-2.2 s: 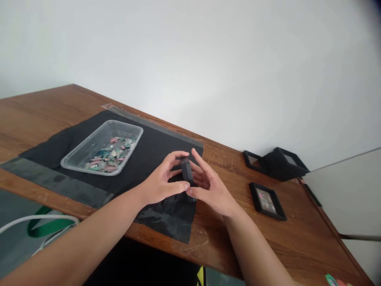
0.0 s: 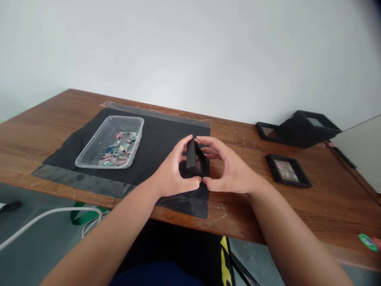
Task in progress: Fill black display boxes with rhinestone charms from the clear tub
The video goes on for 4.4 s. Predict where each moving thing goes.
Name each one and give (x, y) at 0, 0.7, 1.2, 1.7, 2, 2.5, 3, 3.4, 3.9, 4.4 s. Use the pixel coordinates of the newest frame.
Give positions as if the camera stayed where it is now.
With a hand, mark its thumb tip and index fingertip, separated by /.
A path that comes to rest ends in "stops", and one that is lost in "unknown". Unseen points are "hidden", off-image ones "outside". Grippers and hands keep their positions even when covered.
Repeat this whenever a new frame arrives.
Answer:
black hinged display box: (196, 161) (198, 164) (200, 159) (199, 155) (196, 157) (195, 156) (196, 150) (208, 151) (203, 155) (207, 162)
left hand: (200, 179)/(195, 137) (201, 183)/(198, 139) (206, 181)/(197, 138) (206, 175)/(197, 137) (202, 177)/(197, 139) (200, 174)/(191, 142) (198, 154)/(183, 137) (206, 174)/(199, 145) (208, 174)/(201, 149) (205, 176)/(203, 153)
right hand: (203, 180)/(195, 140) (207, 185)/(204, 151) (209, 184)/(210, 150) (205, 177)/(203, 139) (203, 179)/(199, 141) (199, 179)/(194, 140) (202, 172)/(198, 138) (209, 162)/(210, 128) (203, 173)/(201, 132) (211, 176)/(201, 136)

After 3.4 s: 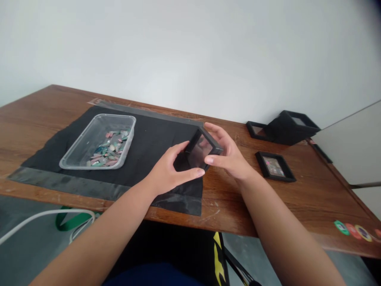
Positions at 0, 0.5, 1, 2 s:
black hinged display box: (201, 149) (196, 153) (200, 160) (186, 153)
left hand: (200, 172)/(192, 143) (201, 172)/(195, 147) (198, 174)/(196, 151) (180, 144)/(175, 135)
right hand: (202, 160)/(203, 126) (196, 171)/(194, 130) (204, 174)/(194, 135) (192, 170)/(196, 151)

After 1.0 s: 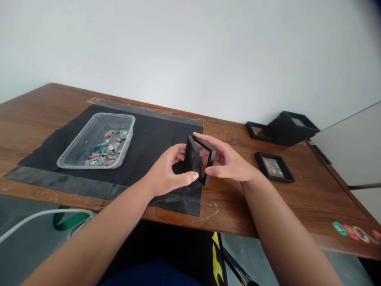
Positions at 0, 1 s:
black hinged display box: (199, 160) (185, 153)
left hand: (197, 174)/(196, 151) (179, 144)/(174, 135)
right hand: (203, 174)/(194, 135) (191, 170)/(195, 151)

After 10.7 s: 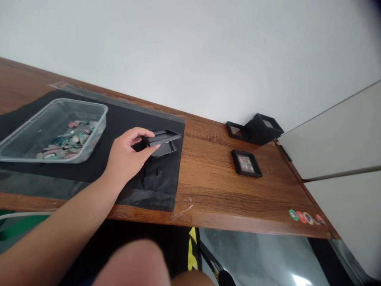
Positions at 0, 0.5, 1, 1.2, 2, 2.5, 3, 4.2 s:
black hinged display box: (163, 143) (162, 143) (162, 142) (163, 146) (155, 146) stops
left hand: (157, 144)/(154, 138) (155, 145)/(155, 140) (153, 145)/(155, 136) (152, 144)/(154, 139) (148, 130)/(146, 137) (102, 124)/(83, 106) (88, 145)/(88, 138) (156, 162)/(165, 159)

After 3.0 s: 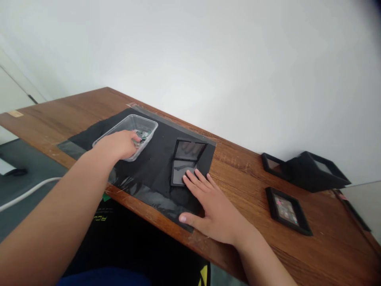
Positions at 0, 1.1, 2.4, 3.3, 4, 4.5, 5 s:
pale pink rhinestone charm: hidden (199, 181) (198, 187) (198, 196) (196, 196) (195, 194) (187, 171)
left hand: (138, 150)/(139, 144) (191, 178)/(200, 179) (193, 186)/(194, 184) (195, 211)/(202, 182) (197, 198)/(202, 186) (197, 193)/(199, 187) (187, 171)/(188, 165)
right hand: (179, 219)/(183, 177) (193, 195)/(198, 166) (196, 190)/(194, 182) (197, 195)/(197, 199) (193, 194)/(197, 198) (192, 193)/(195, 194) (197, 184)/(200, 183)

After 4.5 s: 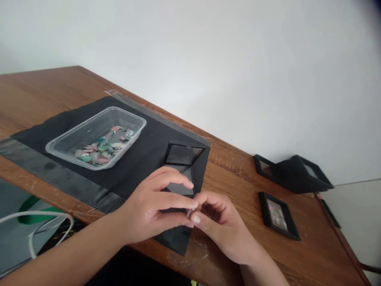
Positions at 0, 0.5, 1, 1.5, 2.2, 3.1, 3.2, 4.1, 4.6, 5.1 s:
pale pink rhinestone charm: (190, 213) (180, 181) (174, 171) (171, 171) (172, 171) (168, 168) (166, 172) (169, 172) stops
left hand: (193, 216)/(196, 208) (180, 185)/(183, 178) (174, 175)/(175, 168) (173, 175)/(171, 170) (171, 173)/(172, 170) (164, 173)/(167, 169) (161, 176)/(165, 170) (116, 130)/(120, 118) (106, 141)/(113, 127) (116, 117)/(124, 113)
right hand: (188, 219)/(191, 217) (193, 203)/(196, 199) (198, 199)/(198, 196) (204, 194)/(200, 193) (199, 195)/(195, 192) (199, 194)/(194, 189) (199, 195)/(194, 189) (194, 203)/(189, 195) (195, 205)/(189, 197) (194, 205)/(190, 193)

